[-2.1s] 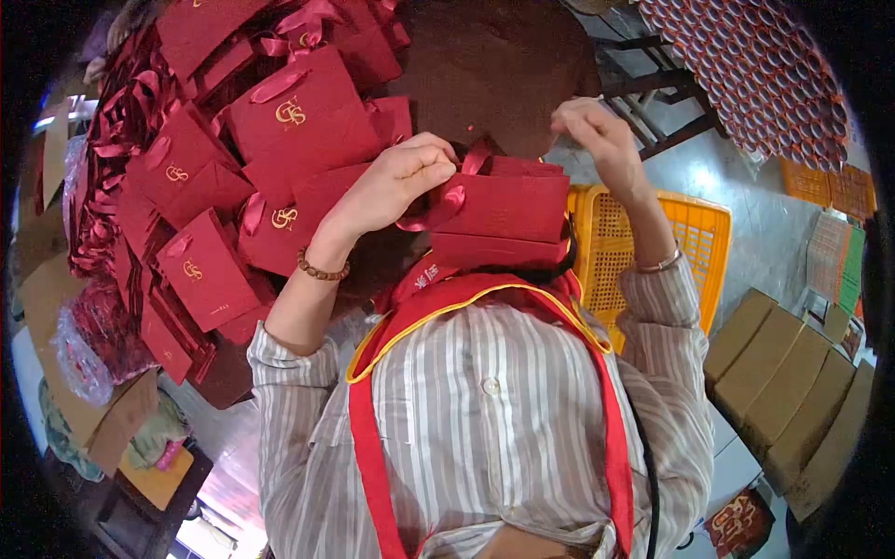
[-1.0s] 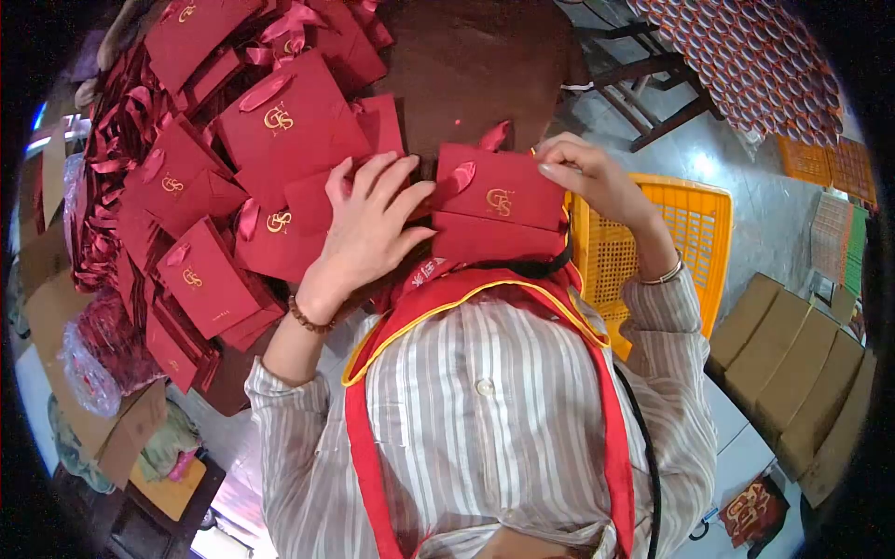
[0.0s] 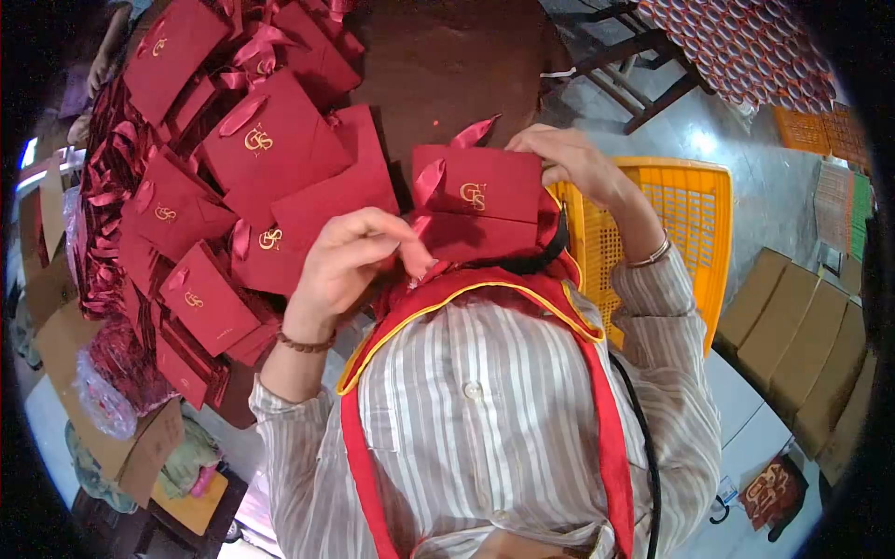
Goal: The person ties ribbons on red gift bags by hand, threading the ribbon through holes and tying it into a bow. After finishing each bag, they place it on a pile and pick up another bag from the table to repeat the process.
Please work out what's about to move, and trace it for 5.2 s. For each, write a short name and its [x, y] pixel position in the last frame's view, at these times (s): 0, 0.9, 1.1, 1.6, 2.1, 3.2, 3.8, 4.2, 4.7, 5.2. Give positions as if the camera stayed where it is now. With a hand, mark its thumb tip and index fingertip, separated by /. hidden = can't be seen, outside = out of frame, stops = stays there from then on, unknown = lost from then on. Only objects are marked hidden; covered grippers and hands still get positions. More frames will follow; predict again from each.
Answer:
red gift bag with gold logo: [477, 201] [479, 200] [472, 194] [452, 202] [453, 208] [444, 213] [446, 214] [429, 218] [446, 206] [448, 204]
red satin ribbon: [425, 203] [426, 186] [420, 185] [405, 197] [374, 182] [351, 195] [353, 195] [361, 187] [389, 213] [397, 204]
left hand: [385, 245]/[411, 232] [482, 236]/[499, 216] [497, 232]/[499, 214] [465, 238]/[466, 228] [438, 196]/[435, 185] [426, 186]/[417, 187] [431, 188]/[423, 183] [396, 194]/[388, 195] [456, 228]/[450, 222] [472, 235]/[466, 234]
right hand: [530, 163]/[515, 156] [527, 181]/[522, 168] [518, 170]/[516, 164] [493, 179]/[489, 169] [488, 146]/[471, 160] [458, 188]/[440, 164] [454, 184]/[439, 163] [455, 170]/[455, 168] [473, 158]/[474, 171] [482, 178]/[481, 174]

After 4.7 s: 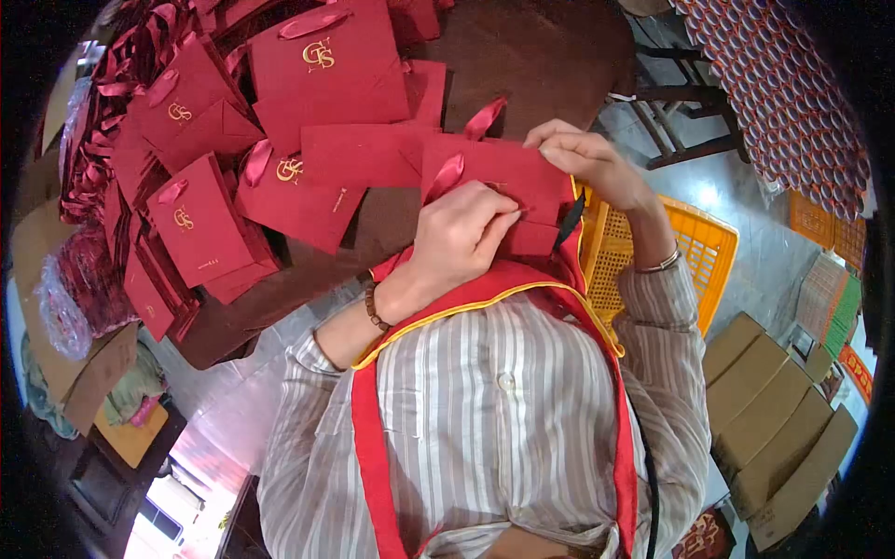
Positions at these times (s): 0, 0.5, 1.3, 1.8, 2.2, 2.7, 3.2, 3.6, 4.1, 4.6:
red gift bag with gold logo: [501, 189] [505, 187] [533, 202] [540, 207] [541, 213] [526, 219] [493, 210] [490, 206] [483, 201] [499, 193]
red satin ribbon: [445, 177] [454, 171] [460, 163] [465, 162] [468, 162] [512, 222] [476, 230] [481, 221] [534, 127] [522, 158]
left hand: [511, 214]/[507, 207] [523, 225]/[518, 223] [529, 184]/[523, 182] [529, 192]/[524, 188] [536, 194]/[535, 189] [524, 165]/[519, 155] [525, 163]/[510, 161] [529, 155]/[522, 155] [538, 21]/[537, 27] [492, 60]/[497, 48]
right hand: [546, 150]/[538, 163] [550, 173]/[545, 168] [559, 181]/[545, 172] [562, 186]/[555, 176] [562, 187]/[557, 176] [558, 211]/[558, 186] [539, 200]/[542, 175] [545, 197]/[543, 171] [540, 206]/[535, 185] [552, 183]/[549, 161]

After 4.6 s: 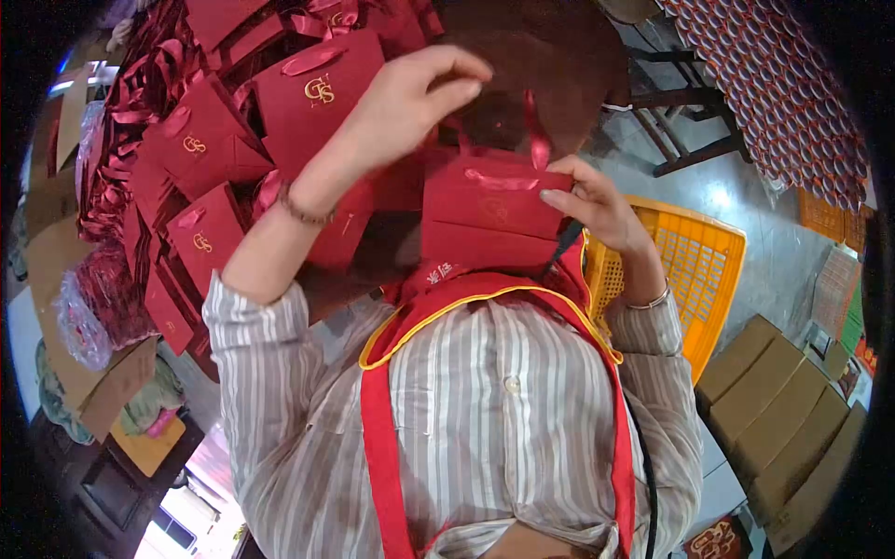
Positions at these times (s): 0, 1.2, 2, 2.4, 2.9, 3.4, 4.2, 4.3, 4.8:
red gift bag with gold logo: [494, 214] [501, 251] [522, 198] [509, 168] [495, 154] [257, 211] [247, 280] [257, 271] [217, 247]
red satin ribbon: [515, 179] [519, 254] [533, 196] [525, 210] [491, 162] [239, 179] [209, 269] [220, 261] [185, 230]
left hand: [474, 89]/[479, 76] [464, 297]/[481, 263] [436, 267]/[454, 174] [463, 245]/[480, 161] [433, 188]/[458, 135] [208, 261]/[182, 241] [211, 302]/[209, 294] [212, 303]/[213, 296] [179, 266]/[162, 268]
right hand: [544, 201]/[541, 180] [528, 272]/[522, 240] [573, 227]/[597, 214] [575, 229]/[600, 224] [535, 194]/[543, 191] [376, 185]/[348, 107] [268, 299]/[255, 264] [290, 312]/[283, 272] [237, 312]/[244, 255]

